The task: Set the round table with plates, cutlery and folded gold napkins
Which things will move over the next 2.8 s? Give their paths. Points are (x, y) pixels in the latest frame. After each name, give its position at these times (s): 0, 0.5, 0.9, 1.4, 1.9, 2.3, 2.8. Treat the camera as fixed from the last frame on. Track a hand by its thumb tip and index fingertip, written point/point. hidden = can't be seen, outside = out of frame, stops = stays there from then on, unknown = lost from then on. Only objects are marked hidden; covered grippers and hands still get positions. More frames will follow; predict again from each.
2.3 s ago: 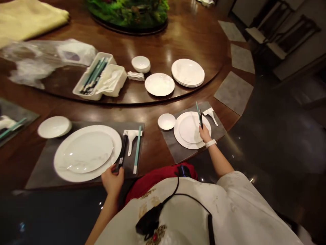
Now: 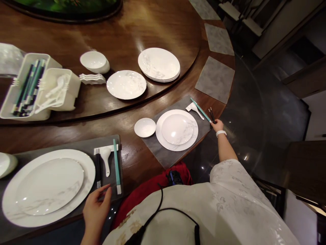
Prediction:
black chopsticks pair: (212, 116) (198, 115) (195, 116) (196, 118) (196, 117) (197, 118) hidden
right hand: (211, 122)/(212, 122) (200, 120)/(198, 117) (200, 124)/(201, 121) (204, 128)/(203, 126) (204, 128)/(203, 125) (204, 125)/(205, 124) (179, 107)/(181, 108)

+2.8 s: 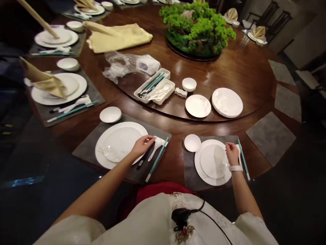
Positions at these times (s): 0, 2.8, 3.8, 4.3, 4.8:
white wet wipe packet with purple print: hidden hidden (173, 176) (162, 180) (150, 183)
white wet wipe packet with purple print: hidden hidden (183, 188) (191, 178) (190, 178)
clear plastic bag of wet wipes: (139, 65) (156, 75) stops
large round wooden turntable: (191, 58) (184, 58) (188, 59) stops
left hand: (155, 139)/(154, 139) (156, 84)/(154, 82) (172, 168)/(170, 168) (159, 172)/(156, 172) (145, 172)/(143, 173)
right hand: (226, 145)/(226, 145) (195, 123)/(198, 121) (189, 186)/(186, 180) (195, 182)/(197, 184) (193, 192)/(196, 194)

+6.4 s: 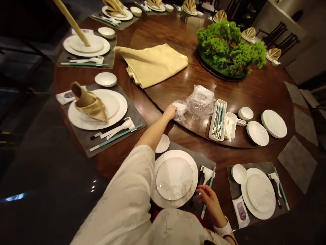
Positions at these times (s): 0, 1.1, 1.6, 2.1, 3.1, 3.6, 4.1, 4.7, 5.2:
slim white toothpick sleeve: hidden hidden hidden hidden (203, 199) (197, 189) stops
slim white toothpick sleeve: hidden hidden hidden hidden (197, 165) (184, 184) (207, 213) (253, 240) (262, 236)
small clear plastic bag of toothpicks: (180, 111) (172, 106) (181, 100) (175, 108) stops
left hand: (174, 111)/(178, 110) (170, 106)/(167, 104) (175, 103)/(174, 100) unknown
right hand: (200, 189)/(198, 188) (200, 190)/(198, 188) (198, 200)/(196, 196) (197, 200)/(195, 196) (201, 209)/(202, 205) (196, 195)/(196, 194) (218, 211)/(213, 206) outside/(255, 239) outside/(263, 237)

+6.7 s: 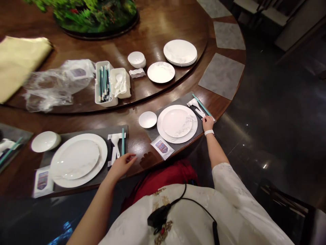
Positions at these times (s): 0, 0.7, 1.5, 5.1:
small clear plastic bag of toothpicks: (45, 99) (45, 99) (80, 88) hidden
large round wooden turntable: (99, 38) (99, 38) (81, 31) (68, 33)
left hand: (137, 158)/(135, 157) (105, 162)/(112, 158) (75, 91)/(77, 90) unknown
right hand: (204, 118)/(203, 118) (155, 105)/(154, 103) (101, 118)/(103, 108) unknown

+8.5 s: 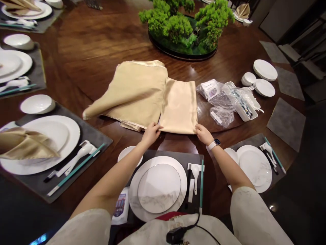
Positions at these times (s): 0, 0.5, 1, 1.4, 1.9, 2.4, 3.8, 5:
gold satin napkin: (179, 107) (181, 106) (180, 103) (181, 113) (182, 113) (181, 113) (181, 118) (180, 132)
left hand: (159, 131)/(163, 129) (166, 122)/(162, 119) (164, 121)/(163, 111) (162, 132)/(164, 130) (168, 124)/(163, 119) (166, 126)/(167, 114) (170, 124)/(173, 125) (178, 120)/(178, 119)
right hand: (197, 133)/(195, 135) (195, 125)/(200, 122) (198, 121)/(196, 115) (198, 132)/(195, 133) (198, 125)/(201, 122) (199, 124)/(198, 117) (192, 122)/(191, 123) (191, 137)/(187, 136)

